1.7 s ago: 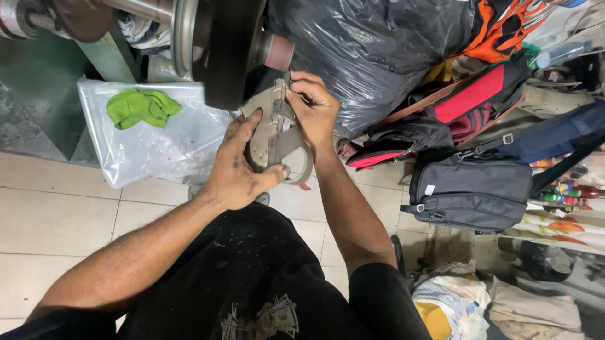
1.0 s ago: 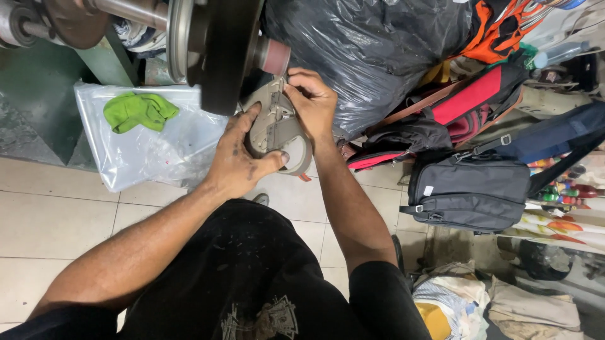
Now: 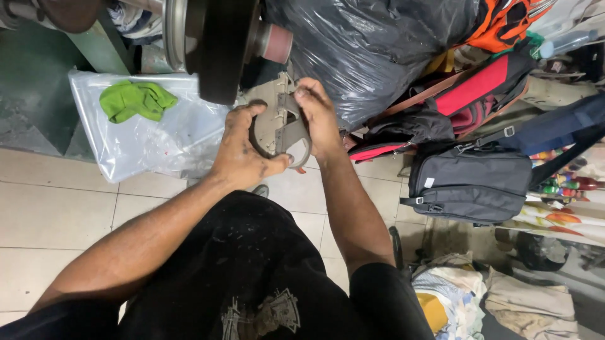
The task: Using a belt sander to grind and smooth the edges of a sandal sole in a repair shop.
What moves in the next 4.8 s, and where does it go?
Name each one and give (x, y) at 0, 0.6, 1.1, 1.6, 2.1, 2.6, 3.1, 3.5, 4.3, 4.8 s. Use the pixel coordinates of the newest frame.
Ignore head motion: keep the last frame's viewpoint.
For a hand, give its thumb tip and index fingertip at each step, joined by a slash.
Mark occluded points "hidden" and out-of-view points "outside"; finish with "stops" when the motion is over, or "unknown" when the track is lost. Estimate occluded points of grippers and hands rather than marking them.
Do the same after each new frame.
grey-beige strapped sandal: (277, 119) (274, 105) (277, 97) (274, 97) (278, 98) (274, 101) (273, 100) (274, 90) stops
left hand: (287, 161)/(260, 109) (294, 133)/(251, 94) (292, 116)/(254, 86) (284, 118)/(254, 84) (299, 124)/(257, 83) (294, 127)/(255, 88) (291, 128)/(254, 88) (296, 111)/(266, 84) (287, 93)/(262, 72) (306, 89)/(271, 68)
right hand: (294, 92)/(294, 83) (286, 73)/(293, 67) (288, 64)/(294, 59) (289, 63)/(297, 60) (294, 64)/(303, 62) (285, 68)/(294, 66) (284, 67)/(293, 65) (292, 60)/(297, 56) (287, 78)/(292, 69) (290, 78)/(294, 69)

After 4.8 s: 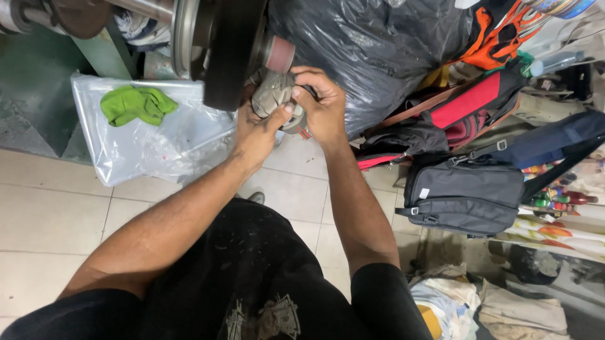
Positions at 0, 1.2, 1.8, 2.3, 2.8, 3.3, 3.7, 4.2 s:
left hand: (307, 99)/(273, 78) (283, 90)/(255, 93) (286, 92)/(255, 96) (275, 115)/(263, 93) (281, 106)/(267, 90) (280, 100)/(270, 96) (282, 97)/(268, 98) (275, 126)/(256, 88)
right hand: (291, 88)/(296, 80) (286, 83)/(290, 79) (287, 87)/(291, 80) (289, 96)/(294, 94) (288, 89)/(291, 87) (288, 86)/(292, 80) (286, 83)/(292, 77) (291, 104)/(296, 102)

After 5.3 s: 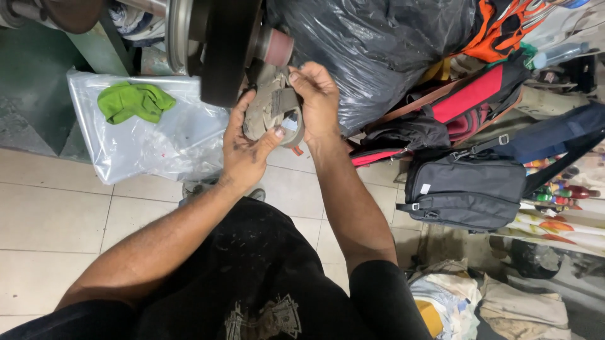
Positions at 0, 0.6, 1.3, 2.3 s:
grey-beige strapped sandal: (272, 107) (273, 98) (272, 92) (281, 127)
left hand: (279, 129)/(254, 93) (284, 112)/(253, 84) (282, 90)/(261, 70) (277, 122)/(265, 106)
right hand: (291, 76)/(300, 72) (291, 66)/(298, 66) (290, 61)/(291, 55) (298, 117)/(293, 96)

